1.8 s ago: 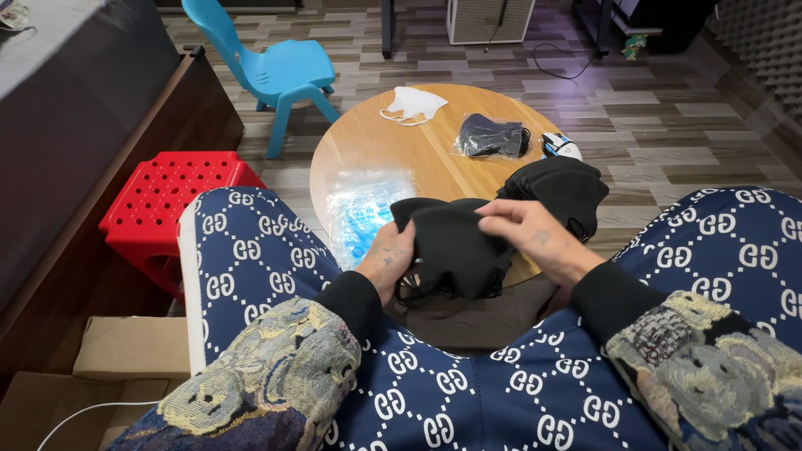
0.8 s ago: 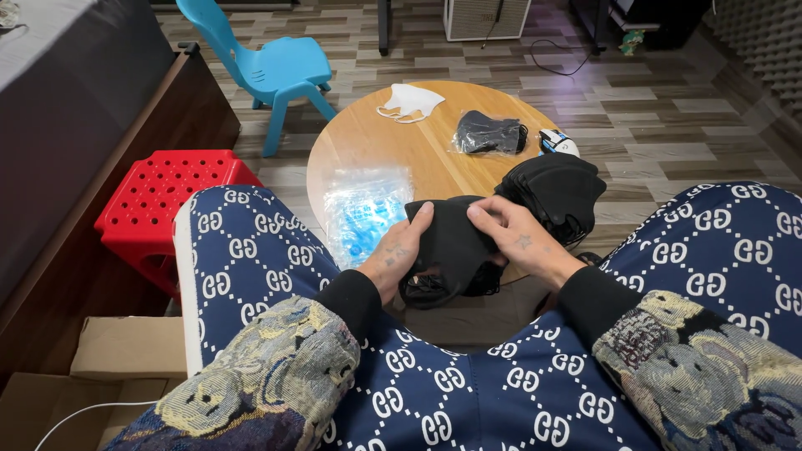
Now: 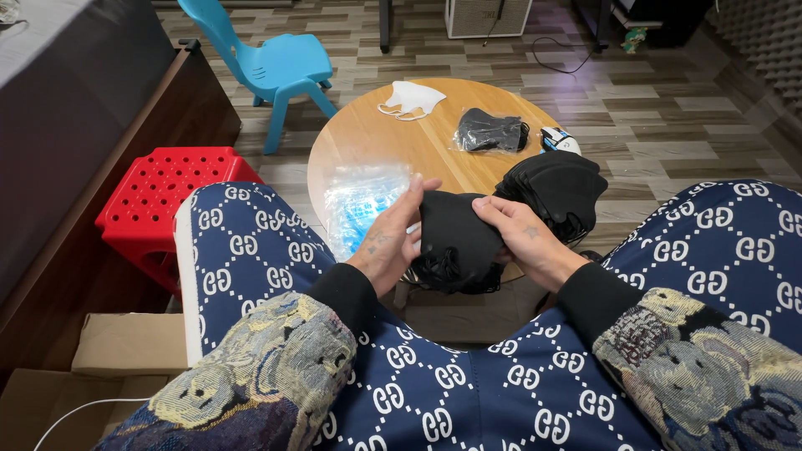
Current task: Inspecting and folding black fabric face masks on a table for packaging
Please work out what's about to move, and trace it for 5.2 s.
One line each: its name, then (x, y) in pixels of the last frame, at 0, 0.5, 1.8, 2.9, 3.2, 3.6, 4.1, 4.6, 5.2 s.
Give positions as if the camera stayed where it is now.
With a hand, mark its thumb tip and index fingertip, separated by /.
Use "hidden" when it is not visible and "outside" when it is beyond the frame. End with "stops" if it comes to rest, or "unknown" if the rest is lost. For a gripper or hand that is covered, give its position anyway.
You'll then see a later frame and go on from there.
stack of black face masks: (459, 238) (422, 235) (419, 231) (445, 245) (449, 242) (457, 237) (457, 238) (424, 235) (428, 236)
black face mask: hidden (476, 225) (502, 215) (455, 236) hidden hidden hidden hidden hidden
left hand: (422, 182)/(439, 184) (424, 206)/(418, 221) (416, 202)/(411, 217) (438, 184)/(440, 216) (439, 183)/(443, 209) (419, 185)/(433, 185) (431, 186)/(443, 199) (418, 207)/(415, 222) (423, 209)/(417, 221)
right hand: (475, 204)/(463, 214) (491, 199)/(484, 196) (537, 191)/(530, 185) (468, 218)/(472, 212) (476, 206)/(469, 214) (475, 203)/(465, 217) (477, 202)/(466, 211) (500, 216)/(503, 198) (500, 236)/(516, 205)

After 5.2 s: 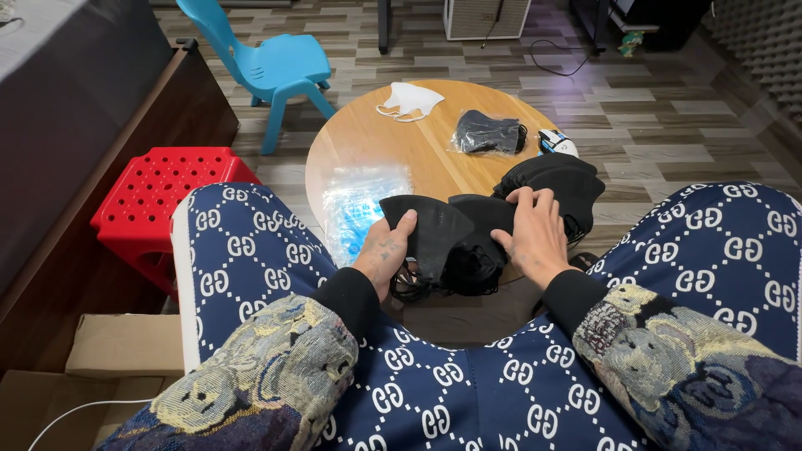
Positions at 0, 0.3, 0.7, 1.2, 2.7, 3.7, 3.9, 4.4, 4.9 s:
stack of black face masks: (426, 236) (426, 235) (424, 234) (417, 229) (460, 239) (436, 242) (424, 238) stops
black face mask: (482, 224) (482, 224) (484, 224) (462, 247) hidden hidden hidden hidden hidden
left hand: (421, 209)/(416, 220) (422, 207)/(418, 220) (419, 206)/(415, 220) (422, 202)/(425, 222) (416, 186)/(432, 184) (434, 214)/(432, 228) (421, 211)/(419, 227) (423, 208)/(416, 222) (423, 205)/(413, 219)
right hand: (498, 236)/(514, 205) (500, 233)/(517, 203) (508, 210)/(514, 201) (482, 219)/(476, 211) (478, 206)/(468, 222) (484, 204)/(479, 207) (496, 223)/(500, 207) (495, 243)/(512, 207) (514, 212)/(514, 205)

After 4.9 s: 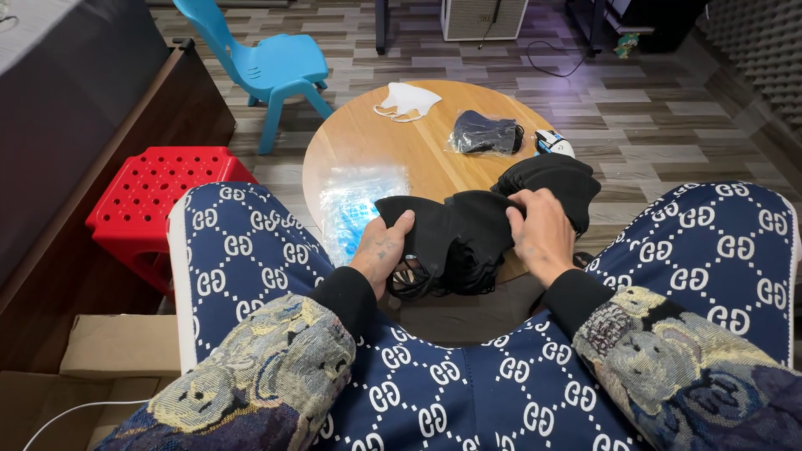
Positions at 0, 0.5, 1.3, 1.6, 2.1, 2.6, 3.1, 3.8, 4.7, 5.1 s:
stack of black face masks: (419, 237) (408, 232) (438, 246) (444, 243) (454, 241) (457, 242) (446, 246) (423, 237) (406, 225) (428, 243)
black face mask: (482, 223) (485, 231) (448, 237) hidden hidden hidden hidden hidden hidden hidden
black face mask: hidden hidden hidden hidden hidden hidden hidden (478, 224) (487, 223) (450, 237)
left hand: (420, 204)/(410, 218) (399, 206)/(396, 218) (448, 214)/(447, 227) (430, 174)/(440, 213) (421, 189)/(435, 187) (420, 191)/(435, 189) (446, 219)/(447, 230) (420, 211)/(415, 224) (396, 205)/(397, 218) (438, 209)/(439, 223)
right hand: (511, 211)/(510, 204) (502, 213)/(491, 213) (466, 218)/(470, 216) (467, 217)/(472, 211) (473, 211)/(465, 223) (474, 210)/(459, 218) (469, 205)/(464, 214) (494, 245)/(508, 208) (517, 198)/(510, 194) (472, 216)/(466, 210)

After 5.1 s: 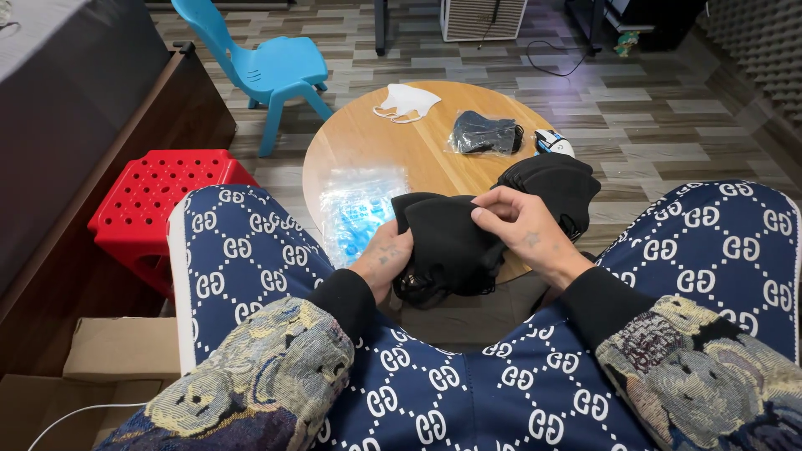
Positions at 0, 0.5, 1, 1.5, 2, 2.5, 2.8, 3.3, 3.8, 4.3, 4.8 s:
stack of black face masks: (430, 244) (440, 247) (443, 245) (453, 239) (452, 242) (448, 246) (422, 238) (425, 241) (427, 240) (422, 240) (433, 245)
black face mask: hidden hidden hidden hidden hidden hidden (477, 225) (477, 225) (481, 223) (500, 217) (450, 240)
left hand: (439, 210)/(440, 224) (453, 219)/(452, 226) (438, 192)/(444, 220) (411, 184)/(427, 183) (415, 181)/(432, 185) (450, 219)/(450, 232) (418, 216)/(415, 226) (420, 219)/(413, 227) (424, 219)/(416, 228) (422, 214)/(415, 226) (434, 211)/(434, 223)
right hand: (474, 217)/(468, 211) (467, 219)/(471, 216) (467, 213)/(475, 204) (475, 206)/(463, 212) (469, 208)/(458, 218) (470, 202)/(458, 207) (498, 217)/(493, 207) (491, 245)/(505, 212) (506, 226)/(518, 212) (536, 197)/(529, 191) (478, 224)/(473, 214)

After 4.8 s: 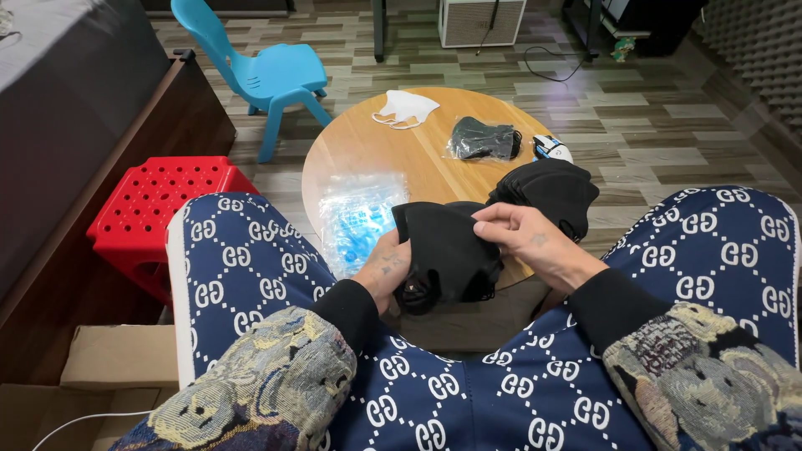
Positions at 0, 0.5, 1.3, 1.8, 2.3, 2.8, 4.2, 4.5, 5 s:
stack of black face masks: (432, 251) (442, 251) (451, 250) (454, 248) (453, 249) (419, 243) (420, 241) (412, 238) (429, 250)
black face mask: hidden hidden hidden hidden hidden (470, 231) (487, 225) (508, 223) (455, 250)
left hand: (433, 217)/(433, 229) (447, 223)/(446, 236) (437, 200)/(436, 209) (417, 196)/(433, 194) (451, 212)/(455, 226) (415, 222)/(412, 233) (416, 221)/(411, 230) (413, 213)/(410, 224) (447, 220)/(449, 237)
right hand: (478, 230)/(472, 220) (472, 225)/(475, 222) (473, 213)/(469, 223) (470, 211)/(461, 227) (472, 206)/(466, 218) (484, 229)/(484, 212) (512, 212)/(513, 205) (527, 201)/(522, 195) (468, 224)/(470, 217)

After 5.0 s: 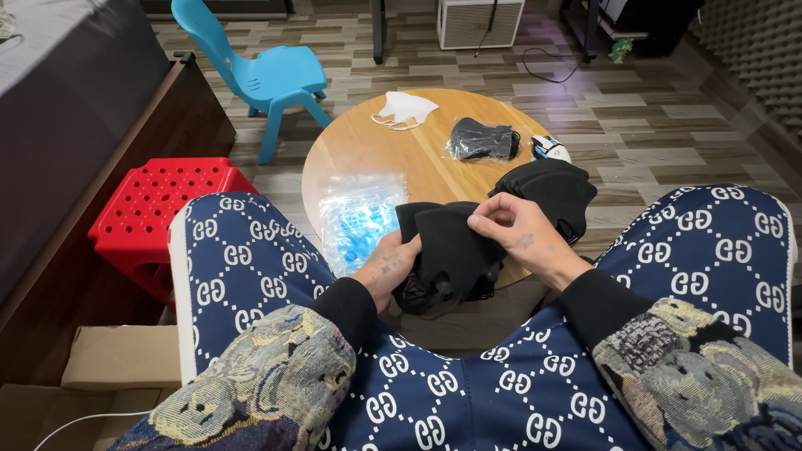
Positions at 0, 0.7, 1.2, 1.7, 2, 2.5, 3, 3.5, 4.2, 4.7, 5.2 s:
stack of black face masks: (430, 249) (448, 252) (448, 254) (457, 249) (456, 249) (449, 254) (420, 239) (418, 241) (410, 232) (428, 252) (443, 255)
black face mask: hidden hidden hidden hidden hidden hidden (478, 231) (478, 231) (493, 233) (454, 238) (452, 246)
left hand: (448, 219)/(450, 237) (456, 226)/(455, 243) (447, 217)/(448, 237) (421, 197)/(435, 195) (419, 194)/(435, 196) (449, 227)/(448, 239) (415, 218)/(413, 229) (416, 216)/(409, 225) (403, 206)/(398, 216) (443, 222)/(441, 231) (450, 217)/(453, 237)
right hand: (469, 223)/(471, 217) (464, 220)/(468, 217) (462, 219)/(465, 211) (470, 212)/(458, 223) (470, 212)/(458, 220) (458, 211)/(453, 213) (490, 237)/(497, 209) (491, 245)/(504, 215) (510, 205)/(503, 201) (473, 224)/(478, 214) (464, 228)/(470, 215)

